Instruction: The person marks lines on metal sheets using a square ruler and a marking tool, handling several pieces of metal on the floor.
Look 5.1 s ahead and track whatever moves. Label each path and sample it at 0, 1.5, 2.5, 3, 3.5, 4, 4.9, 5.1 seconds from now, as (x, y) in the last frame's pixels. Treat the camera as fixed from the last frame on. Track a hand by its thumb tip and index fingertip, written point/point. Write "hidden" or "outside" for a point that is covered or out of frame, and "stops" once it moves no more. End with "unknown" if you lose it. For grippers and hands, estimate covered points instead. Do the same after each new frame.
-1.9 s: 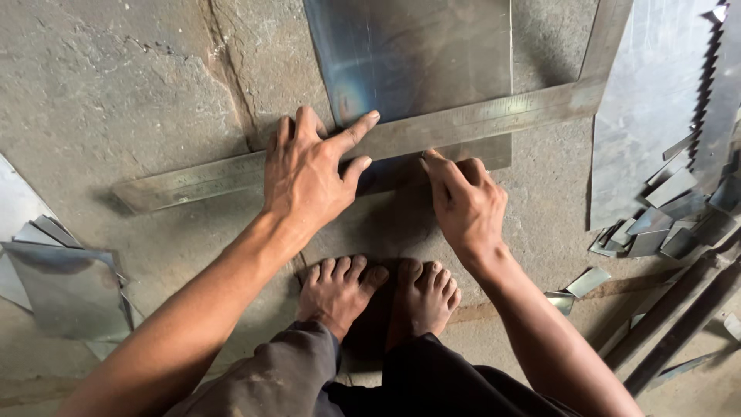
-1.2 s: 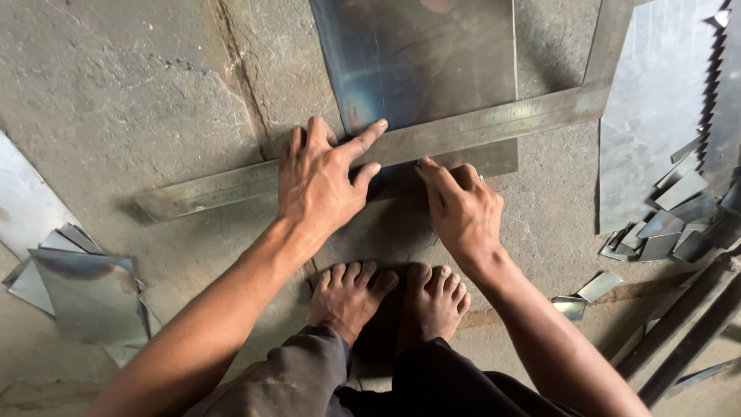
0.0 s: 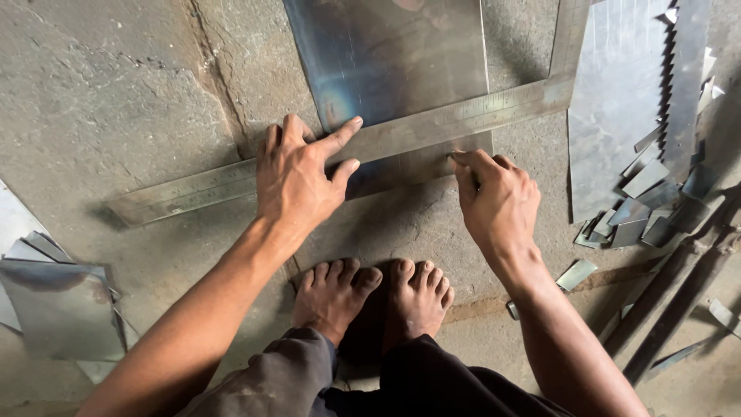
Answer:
steel L-shaped square ruler: (382, 140) (209, 62) (327, 87) (329, 84) (329, 79) stops
dark blue-tinted metal sheet: (396, 67) (430, 55) (382, 136) stops
small white marking tool: (450, 156) outside (444, 178) (452, 90) (446, 89) (435, 83) (421, 84) (422, 85)
left hand: (354, 166)/(358, 119) (158, 193)/(91, 165) (308, 123)/(292, 72) (307, 121)/(292, 69) (305, 114)/(291, 64) stops
right hand: (462, 163)/(459, 155) outside (445, 186)/(448, 163) (462, 106)/(461, 87) (459, 103)/(448, 100) (446, 99)/(443, 80) (432, 99)/(429, 80) (436, 96)/(429, 81)

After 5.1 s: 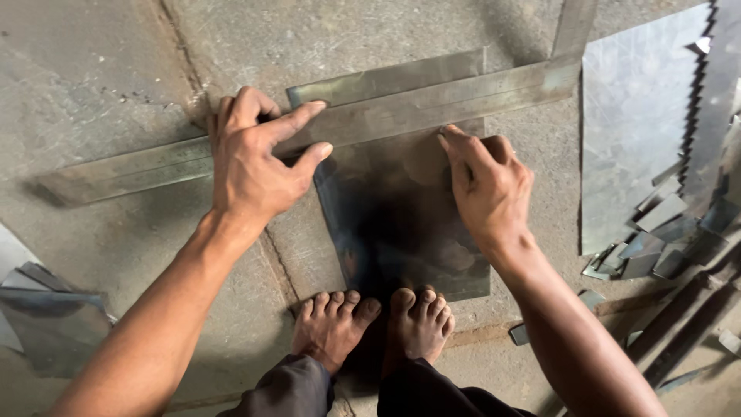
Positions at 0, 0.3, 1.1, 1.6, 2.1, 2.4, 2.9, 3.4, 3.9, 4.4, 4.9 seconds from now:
steel L-shaped square ruler: (353, 123) (350, 122) (354, 124) (359, 119) (363, 117) (365, 114) (361, 122) (366, 91) (595, 233) (398, 128) (499, 111)
dark blue-tinted metal sheet: (401, 181) (401, 181) (401, 181) (401, 181) (401, 181) (401, 181) (401, 181) (421, 158) (487, 162) (432, 111) (432, 111)
small white marking tool: (441, 131) hidden hidden (423, 133) (413, 135) (416, 141) (397, 143) (484, 178) (570, 212) (482, 308) (497, 239)
left hand: (329, 155)/(320, 108) (328, 153)/(321, 107) (329, 153)/(319, 108) (333, 149)/(325, 104) (338, 147)/(329, 103) (338, 146)/(329, 101) (337, 150)/(330, 106) (343, 126)/(322, 82) (551, 303)/(521, 229) (438, 207)/(409, 181) (507, 128)/(489, 47)
right hand: (455, 143)/(449, 128) (428, 198)/(433, 191) (430, 169)/(428, 159) (430, 143)/(430, 131) (422, 149)/(422, 134) (416, 148)/(419, 147) (402, 154)/(401, 141) (399, 241)/(431, 192) (549, 233)/(563, 213) (462, 302)/(492, 285) (448, 247)/(499, 210)

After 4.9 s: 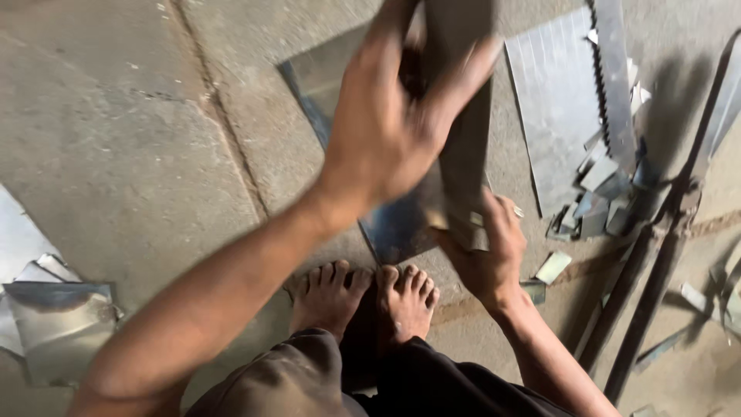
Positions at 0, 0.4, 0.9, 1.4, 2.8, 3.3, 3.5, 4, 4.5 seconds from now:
steel L-shaped square ruler: (461, 93) (303, 37) (305, 74) (304, 70) (391, 137) (377, 136) (378, 136) (370, 136) (369, 142)
small white marking tool: (476, 219) (436, 220) (423, 209) (354, 88) (470, 295) hidden hidden hidden hidden
left hand: (468, 73)/(446, 32) (316, 58)/(282, 41) (307, 101)/(289, 61) (304, 97)/(286, 58) (417, 184)/(384, 188) (280, 21)/(313, 7) (290, 19)/(318, 3) (268, 16)/(271, 31) (276, 15)/(295, 13)
right hand: (434, 235)/(473, 191) (410, 238)/(430, 190) (428, 214)/(420, 183) (365, 100)/(361, 90) (458, 308)/(487, 279) (379, 285)/(384, 263) (377, 286)/(382, 264) (372, 284)/(375, 265) (368, 279)/(377, 261)

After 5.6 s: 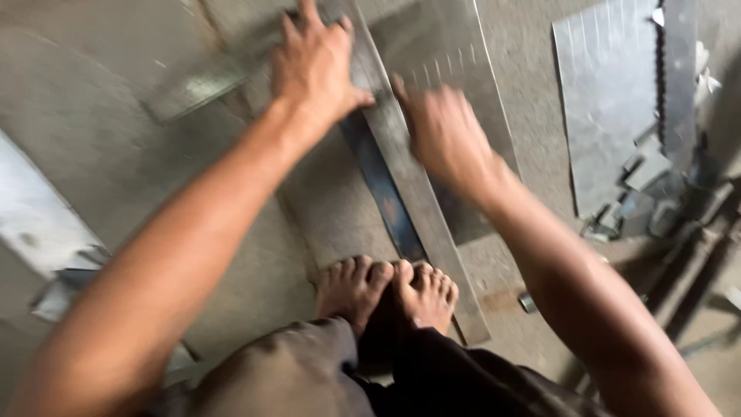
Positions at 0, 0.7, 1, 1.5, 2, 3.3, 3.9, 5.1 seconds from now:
steel L-shaped square ruler: (399, 151) (415, 152) (422, 150) (424, 143) (429, 144) (433, 157) (435, 148) (434, 148)
left hand: (371, 103)/(338, 24) (339, 47)/(354, 31) (328, 29)/(359, 14) (343, 32)/(379, 16) (368, 35)/outside (360, 26)/(373, 14) (354, 8)/outside (409, 102)/outside
right hand: (436, 140)/(412, 97) (417, 293)/(419, 271) (411, 282)/(429, 262) (426, 302)/(437, 282) (496, 331)/(526, 319) (483, 335)/(518, 323) (440, 298)/(463, 286) (477, 181)/(470, 139)

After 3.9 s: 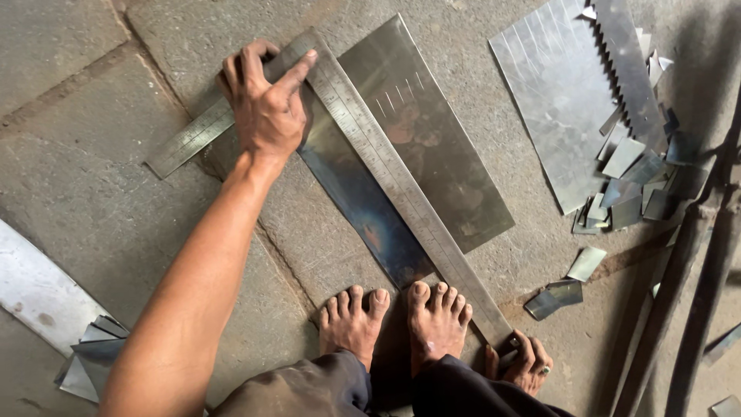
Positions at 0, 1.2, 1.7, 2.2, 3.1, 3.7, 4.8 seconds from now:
steel L-shaped square ruler: (391, 174) (387, 174) (388, 158) (404, 161) (401, 158) (391, 162) (404, 150)
left hand: (287, 76)/(313, 59) (354, 141)/(301, 53) (357, 130)/(302, 47) (303, 67)/(313, 48) (302, 76)/(323, 48) (353, 117)/(309, 40) (294, 58)/(316, 32)
right hand: (438, 313)/(459, 297) (436, 195)/(417, 160) (511, 303)/(493, 262) (504, 334)/(535, 322) (499, 337)/(528, 321) (436, 189)/(423, 150) (496, 330)/(529, 317)

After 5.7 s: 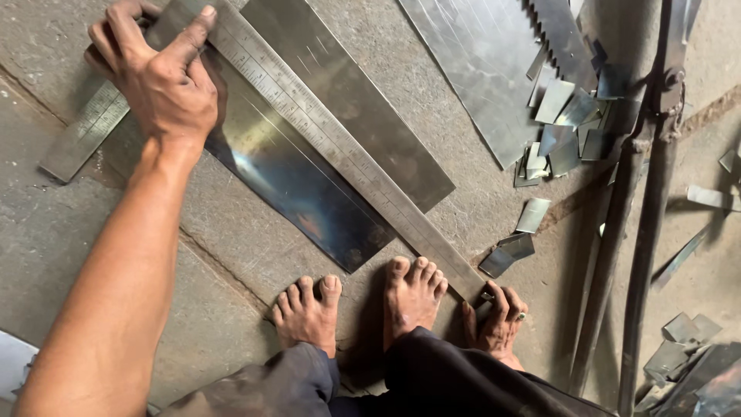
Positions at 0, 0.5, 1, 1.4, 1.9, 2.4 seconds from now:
steel L-shaped square ruler: (336, 145) (329, 130) (325, 137) (336, 132) (346, 141) (345, 125)
left hand: (184, 53)/(215, 25) (238, 72)/(201, 11) (269, 98)/(203, 25) (223, 50)/(215, 16) (200, 42)/(219, 13) (204, 44)/(228, 9)
right hand: (468, 303)/(495, 282) (477, 268)/(487, 246) (369, 127)/(322, 85) (501, 297)/(509, 272) (481, 302)/(511, 283) (481, 297)/(509, 276)

